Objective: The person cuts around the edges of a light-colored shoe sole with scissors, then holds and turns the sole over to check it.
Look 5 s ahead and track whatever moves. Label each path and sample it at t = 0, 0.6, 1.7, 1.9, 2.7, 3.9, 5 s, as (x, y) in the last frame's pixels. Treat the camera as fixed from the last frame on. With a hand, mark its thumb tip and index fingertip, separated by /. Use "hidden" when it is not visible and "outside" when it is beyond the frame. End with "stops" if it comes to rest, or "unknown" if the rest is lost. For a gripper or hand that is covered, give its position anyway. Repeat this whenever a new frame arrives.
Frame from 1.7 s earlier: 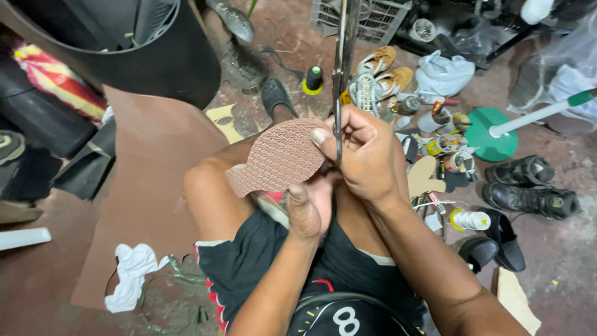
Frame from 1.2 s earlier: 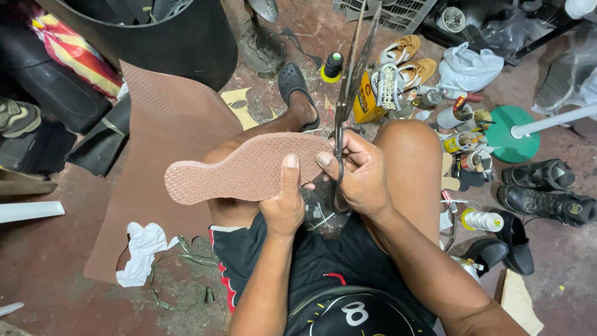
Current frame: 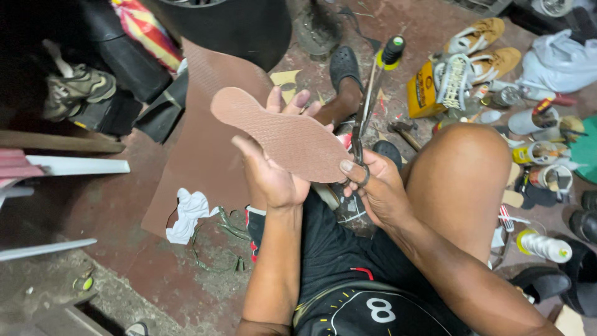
pinkish-brown textured shoe sole: (282, 138) (279, 134) (286, 130) (281, 125) (212, 119) (303, 137) (299, 152)
large metal scissors: (364, 121) (367, 123) (369, 120) (368, 119) (322, 160) (364, 119) (351, 126)
left hand: (232, 139)/(278, 92) (277, 130)/(282, 117) (294, 139)/(289, 122) (298, 133)/(293, 120) (237, 123)/(236, 114) (304, 158)/(301, 121) (243, 126)/(276, 99)
right hand: (344, 163)/(336, 154) (343, 166)/(340, 157) (339, 166)/(338, 154) (338, 168)/(337, 151) (325, 201)/(339, 202) (353, 172)/(354, 168) (349, 177)/(355, 177)

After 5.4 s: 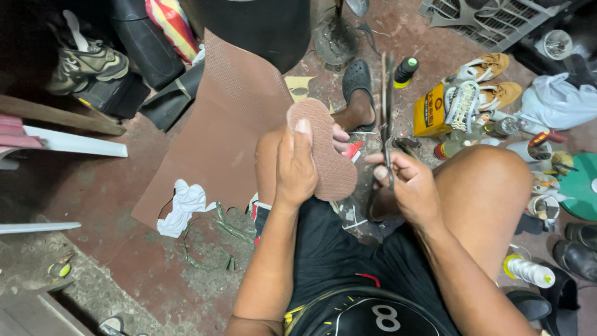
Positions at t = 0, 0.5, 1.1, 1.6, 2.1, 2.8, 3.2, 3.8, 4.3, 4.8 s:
pinkish-brown textured shoe sole: (322, 151) (382, 184) (414, 189) (386, 131) (307, 141) (323, 127) (317, 119) (292, 74) (291, 86) (296, 89)
large metal scissors: (387, 121) (402, 90) (457, 107) (444, 62) (416, 73) (389, 110) (401, 97) (382, 130) (365, 131) (363, 135)
left hand: (298, 122)/(327, 122) (388, 154)/(407, 153) (443, 171)/(450, 177) (392, 185)/(399, 181) (337, 145)/(351, 149) (331, 132)/(349, 102) (348, 122)/(357, 127) (333, 89)/(340, 92) (334, 101)/(341, 104) (332, 102)/(336, 101)
right hand: (377, 171)/(369, 161) (398, 151)/(398, 147) (440, 171)/(445, 165) (408, 124)/(417, 126) (378, 124)/(375, 119) (377, 140)/(369, 151) (369, 137)/(363, 129) (379, 176)/(382, 181) (356, 174)/(371, 174) (355, 180)/(369, 181)

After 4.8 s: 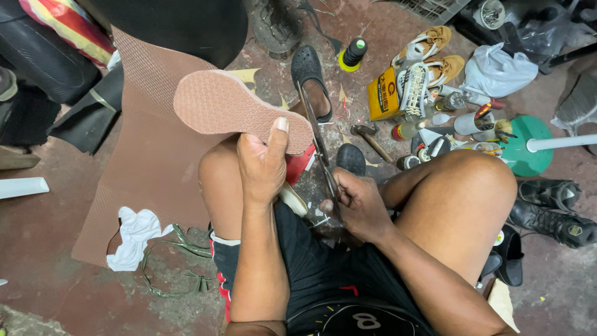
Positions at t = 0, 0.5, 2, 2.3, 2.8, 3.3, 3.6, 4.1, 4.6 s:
pinkish-brown textured shoe sole: (239, 109) (261, 104) (263, 112) (254, 111) (209, 116) (201, 121) (198, 120) (194, 119) (193, 117)
large metal scissors: (320, 149) (355, 122) (343, 123) (339, 119) (315, 163) (312, 162) (312, 164) (312, 165) (320, 166)
left hand: (282, 122)/(287, 118) (309, 140)/(315, 144) (303, 132)/(304, 135) (307, 137)/(307, 141) (270, 124)/(267, 121) (269, 128)/(267, 126) (266, 128)/(263, 125) (266, 127)/(263, 124) (277, 134)/(269, 125)
right hand: (317, 200)/(331, 198) (343, 170)/(336, 166) (323, 170)/(333, 178) (320, 170)/(326, 175) (319, 212)/(331, 210) (313, 214)/(331, 208) (313, 215)/(333, 212) (320, 218)/(334, 214) (324, 214)/(337, 210)

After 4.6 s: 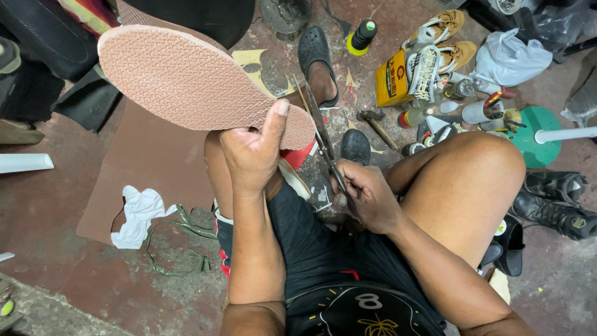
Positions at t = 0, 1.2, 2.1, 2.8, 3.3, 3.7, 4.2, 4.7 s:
large metal scissors: (325, 145) (326, 147) (328, 150) (326, 154) (330, 155) (331, 154) (329, 158) (326, 156)
left hand: (283, 108)/(276, 98) (288, 111)/(281, 107) (291, 114)/(284, 110) (286, 114)/(271, 101) (291, 119)/(280, 109) (294, 116)/(286, 112) (291, 118)/(283, 112) (288, 119)/(278, 108)
right hand: (327, 194)/(341, 191) (338, 192)/(349, 191) (342, 198)/(349, 193) (339, 204)/(355, 198) (345, 199)/(358, 200) (350, 199)/(357, 195) (339, 212)/(353, 204) (337, 214)/(356, 202)

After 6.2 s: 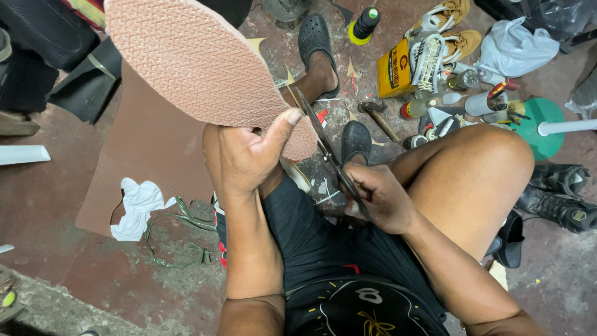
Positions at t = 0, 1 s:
pinkish-brown textured shoe sole: (205, 70) (221, 65)
left hand: (295, 116)/(279, 97) (311, 115)/(301, 101)

